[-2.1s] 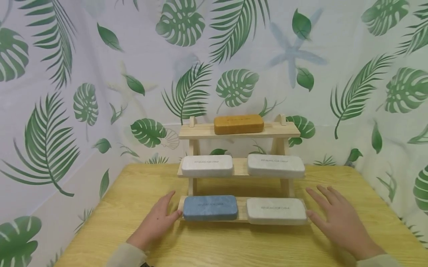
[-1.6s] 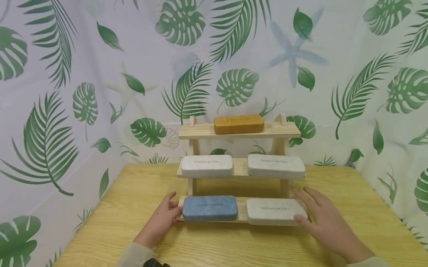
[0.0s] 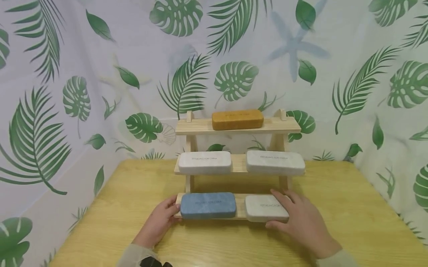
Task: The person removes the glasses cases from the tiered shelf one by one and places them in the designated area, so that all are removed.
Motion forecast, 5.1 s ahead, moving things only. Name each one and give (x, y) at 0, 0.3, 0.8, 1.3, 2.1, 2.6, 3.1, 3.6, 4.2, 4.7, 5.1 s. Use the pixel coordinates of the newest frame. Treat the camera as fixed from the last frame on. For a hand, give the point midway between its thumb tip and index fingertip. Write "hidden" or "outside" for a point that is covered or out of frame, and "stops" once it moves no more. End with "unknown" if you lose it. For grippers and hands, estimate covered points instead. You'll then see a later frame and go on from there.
white glasses case: (275, 208) (275, 208) (276, 211) (286, 213) (310, 203) (321, 191) (326, 182) (319, 179) stops
right hand: (271, 201) (272, 202) (272, 204) (281, 206) (304, 195) (315, 184) (317, 176) (313, 173) stops

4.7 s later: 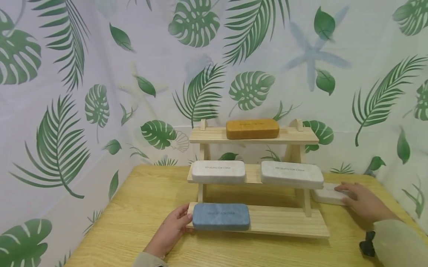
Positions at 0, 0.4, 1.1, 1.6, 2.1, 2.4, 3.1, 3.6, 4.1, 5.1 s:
right hand: (333, 189) (330, 188) (331, 187) (336, 182) (322, 185) (307, 192) (272, 208) (254, 210) (239, 208) (230, 210)

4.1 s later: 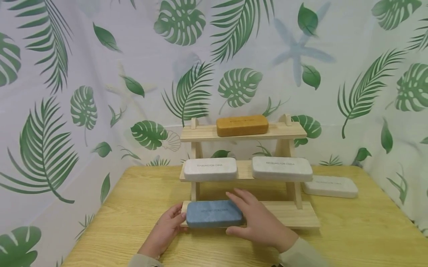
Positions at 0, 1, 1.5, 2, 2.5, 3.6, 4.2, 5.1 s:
blue glasses case: (215, 214) (215, 217) (215, 218) (217, 219) (225, 224) (254, 213) (274, 206) (327, 198)
right hand: (232, 204) (223, 206) (223, 210) (225, 211) (232, 217) (257, 206) (276, 199) (324, 192)

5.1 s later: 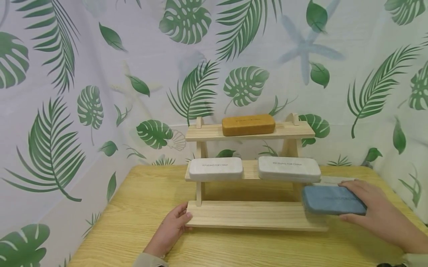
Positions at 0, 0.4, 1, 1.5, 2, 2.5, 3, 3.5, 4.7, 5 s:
blue glasses case: (336, 200) (350, 198) (341, 200) (342, 202) (342, 201) (337, 205) stops
right hand: (333, 194) (347, 191) (337, 193) (339, 196) (339, 196) (337, 189) (330, 182) (324, 178) (306, 171) (296, 166)

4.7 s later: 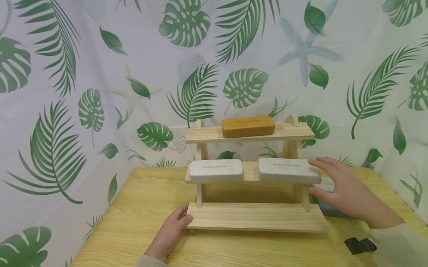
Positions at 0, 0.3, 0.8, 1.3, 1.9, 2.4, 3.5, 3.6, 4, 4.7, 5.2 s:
white glasses case: (289, 171) (289, 171) (289, 170) (289, 171) (290, 171) (294, 174) (318, 190) (323, 193) (341, 202) (356, 215) (361, 225)
right hand: (306, 172) (296, 167) (285, 164) (284, 165) (285, 167) (289, 170) (314, 185) (319, 187) (335, 196) (348, 207) (352, 214)

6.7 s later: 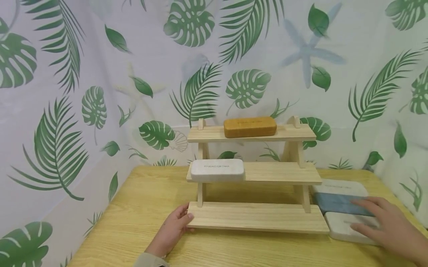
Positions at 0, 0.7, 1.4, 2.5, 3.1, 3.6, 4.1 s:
right hand: (344, 207) (314, 190) (294, 184) (273, 173) (245, 166) (230, 162) (223, 166)

